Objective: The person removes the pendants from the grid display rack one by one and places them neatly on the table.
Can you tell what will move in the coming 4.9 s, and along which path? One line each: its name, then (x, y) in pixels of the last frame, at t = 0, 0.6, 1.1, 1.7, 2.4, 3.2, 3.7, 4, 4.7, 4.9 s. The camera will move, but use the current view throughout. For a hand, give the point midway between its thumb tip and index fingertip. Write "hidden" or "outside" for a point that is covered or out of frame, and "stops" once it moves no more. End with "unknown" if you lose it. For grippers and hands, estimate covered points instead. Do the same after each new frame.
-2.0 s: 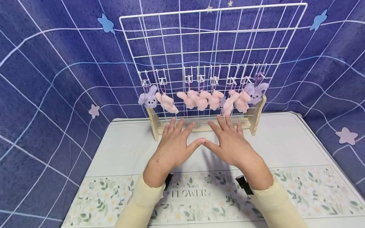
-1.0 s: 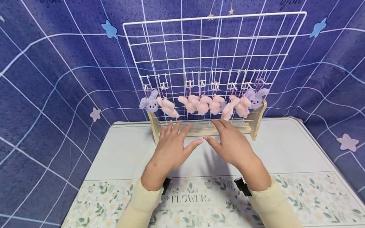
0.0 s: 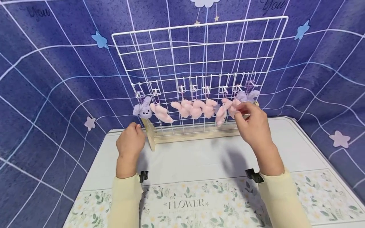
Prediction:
purple plush bunny pendant: (248, 98) (247, 101) (243, 102) (241, 102) (245, 105) (250, 105) (240, 123) (241, 129) (243, 159) (241, 162)
left hand: (134, 126) (132, 110) (143, 107) (143, 108) (142, 110) (142, 107) stops
right hand: (233, 110) (253, 96) (247, 95) (243, 97) (247, 96) (251, 96) (238, 118) (239, 126) (241, 152) (239, 155)

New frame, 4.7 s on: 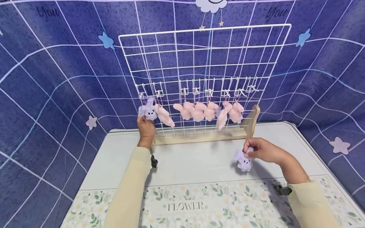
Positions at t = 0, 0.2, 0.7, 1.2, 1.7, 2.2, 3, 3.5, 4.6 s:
right hand: (241, 155) (239, 158) (238, 159) (239, 158) (233, 133) (238, 120) (232, 112) (236, 115) (238, 104)

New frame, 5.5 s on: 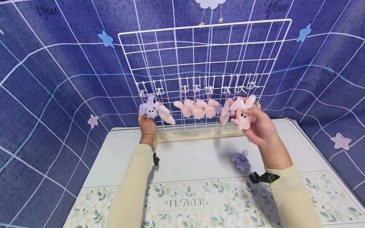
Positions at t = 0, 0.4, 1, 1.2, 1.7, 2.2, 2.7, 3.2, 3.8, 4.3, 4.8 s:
pink plush bunny pendant: (244, 115) (241, 120) (242, 125) (240, 127) (232, 129) (228, 134) (228, 140) (227, 144) (225, 150) (225, 154) (226, 159)
right hand: (236, 105) (232, 110) (237, 116) (234, 117) (228, 121) (223, 124) (224, 129) (223, 135) (221, 141) (222, 146) (225, 152)

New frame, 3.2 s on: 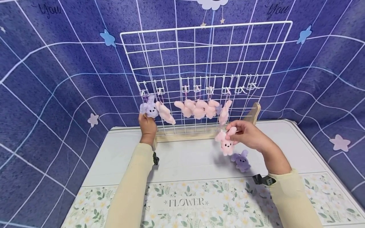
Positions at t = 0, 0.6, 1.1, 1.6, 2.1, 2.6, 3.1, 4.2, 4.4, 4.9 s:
pink plush bunny pendant: (227, 144) (225, 150) (225, 154) (226, 159) (228, 163) (230, 163) (230, 164) (228, 161) stops
right hand: (223, 135) (221, 141) (222, 146) (224, 152) (225, 156) (226, 156) (225, 155) (220, 130) (221, 124) (218, 119)

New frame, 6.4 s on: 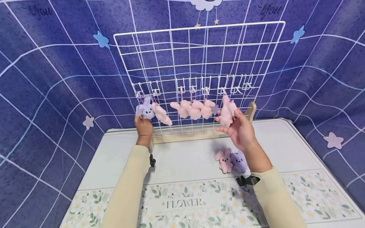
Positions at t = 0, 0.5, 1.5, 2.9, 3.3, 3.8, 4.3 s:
pink plush bunny pendant: (227, 112) (229, 113) (226, 112) (212, 147) (212, 153) (214, 159) (212, 163)
right hand: (226, 106) (222, 110) (217, 109) (208, 138) (207, 141) (207, 149) (207, 155)

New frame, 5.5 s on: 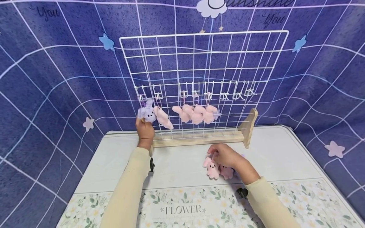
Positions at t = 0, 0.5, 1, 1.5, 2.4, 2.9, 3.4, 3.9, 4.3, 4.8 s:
pink plush bunny pendant: (209, 114) (209, 114) (209, 114) (209, 114) (210, 118) (211, 119) (212, 122) stops
right hand: (208, 155) (203, 142) (206, 128) (210, 120) (208, 119) (208, 121) (209, 120) (207, 120) (208, 118) (207, 121)

